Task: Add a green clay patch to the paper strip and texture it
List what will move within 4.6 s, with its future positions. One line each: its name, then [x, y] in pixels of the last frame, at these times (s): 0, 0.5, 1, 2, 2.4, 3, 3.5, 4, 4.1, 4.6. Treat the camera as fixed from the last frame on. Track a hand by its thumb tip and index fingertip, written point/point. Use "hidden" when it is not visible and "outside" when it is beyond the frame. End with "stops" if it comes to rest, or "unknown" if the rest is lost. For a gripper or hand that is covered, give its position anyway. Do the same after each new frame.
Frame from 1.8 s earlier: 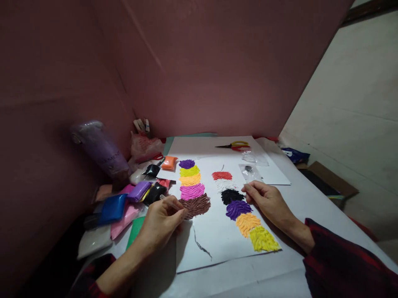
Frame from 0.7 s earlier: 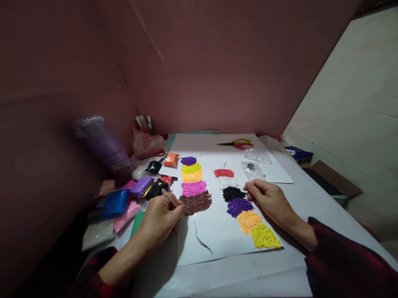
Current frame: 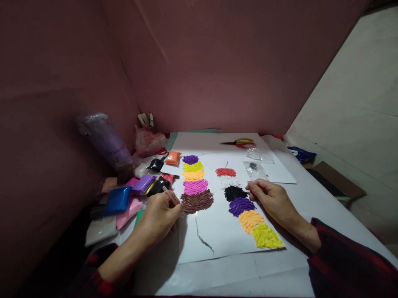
left hand: [183, 204]/[178, 214] [182, 204]/[178, 212] [179, 206]/[176, 213] [185, 202]/[177, 207] [185, 201]/[177, 208] [181, 203]/[177, 211] [178, 200]/[173, 211] [181, 203]/[178, 211] [180, 203]/[178, 211] [176, 200]/[173, 211]

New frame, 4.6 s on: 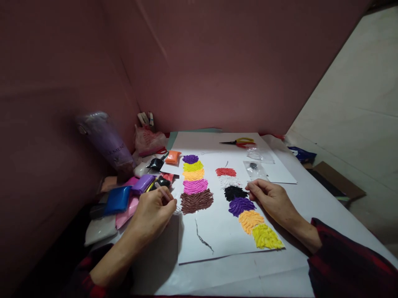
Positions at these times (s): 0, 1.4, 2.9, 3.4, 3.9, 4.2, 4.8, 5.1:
green clay packet: hidden [143, 227] [143, 227] [143, 227] [143, 227] [143, 227] [147, 223] [197, 233]
clear plastic fork: [166, 196] [220, 242] [218, 242] [226, 268] [245, 273] [295, 267] [296, 240] [285, 240]
left hand: [175, 200]/[172, 211] [211, 251]/[220, 252] [216, 254]/[221, 259] unknown
right hand: [248, 183]/[248, 193] [264, 221]/[256, 224] [241, 214]/[233, 215] [234, 273]/[219, 261] [243, 259]/[229, 255] [259, 238]/[245, 237] [274, 215]/[264, 208] [253, 230]/[247, 233]

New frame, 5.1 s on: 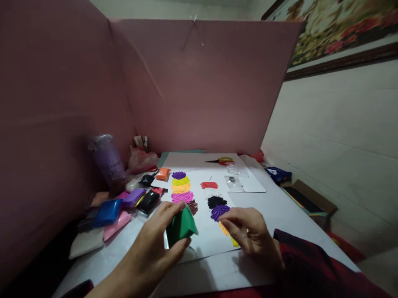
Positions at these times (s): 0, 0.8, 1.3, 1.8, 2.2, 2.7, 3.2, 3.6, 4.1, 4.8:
green clay packet: [182, 226] [210, 229] [214, 239] [215, 242] [212, 239] [215, 246] [215, 245] [217, 245] [216, 240] [210, 221]
clear plastic fork: [247, 225] [232, 229] [243, 245] [242, 251] [240, 247] [240, 255] [241, 256] [243, 259] [237, 255] [246, 258]
left hand: [181, 233]/[186, 207] [197, 238]/[213, 225] [204, 242]/[218, 232] [207, 247]/[220, 235] [202, 243]/[213, 242] [206, 248]/[216, 243] [207, 247]/[214, 244] [209, 248]/[219, 232] [202, 243]/[217, 233] [219, 240]/[212, 249]
right hand: [225, 222]/[220, 225] [219, 227]/[218, 232] [227, 236]/[218, 237] [226, 255]/[220, 243] [224, 243]/[222, 242] [228, 247]/[221, 248] [225, 246]/[220, 249] [225, 246]/[225, 252] [232, 239]/[226, 248] [225, 238]/[224, 244]

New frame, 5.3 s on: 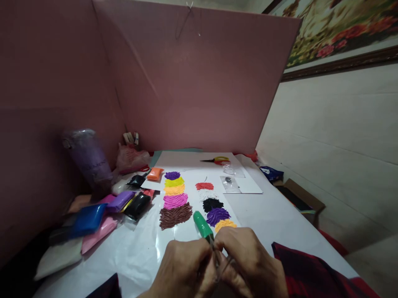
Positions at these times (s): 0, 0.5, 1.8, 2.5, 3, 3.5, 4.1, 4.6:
green clay packet: [204, 228] [205, 232] [206, 227] [205, 226] [203, 227] [205, 238] [204, 237] [205, 244]
clear plastic fork: [225, 267] [220, 268] [221, 258] [222, 247] [237, 239] [245, 238] [250, 242] [244, 240]
left hand: [209, 258]/[208, 277] [216, 255]/[204, 275] [207, 251]/[200, 269] [206, 242]/[202, 262] [206, 240]/[199, 249] [195, 244]/[210, 231] [190, 245]/[208, 225] [192, 249]/[211, 234]
right hand: [223, 253]/[221, 261] [226, 250]/[226, 267] [223, 253]/[218, 265] [220, 234]/[216, 238] [218, 227]/[217, 230] [222, 235]/[217, 235] [222, 235]/[208, 227] [223, 237]/[210, 234]

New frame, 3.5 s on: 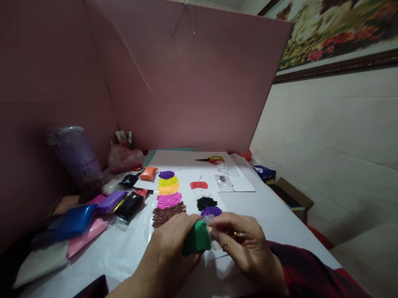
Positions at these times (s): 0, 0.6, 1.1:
right hand: [214, 233]/[209, 233] [214, 234]/[200, 225] [215, 236]/[203, 232]

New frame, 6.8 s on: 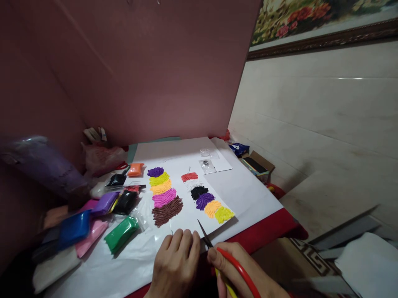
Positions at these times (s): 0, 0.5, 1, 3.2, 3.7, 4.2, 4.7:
paper sheet with colorful clay patches: [188, 206] [187, 206] [189, 206] [189, 207] [190, 208] [189, 209] [194, 213]
left hand: [193, 245]/[198, 235] [195, 245]/[199, 235] [195, 243]/[199, 231] [195, 245]/[199, 234] [193, 248]/[199, 237] [194, 248]/[200, 238] [197, 255]/[204, 244]

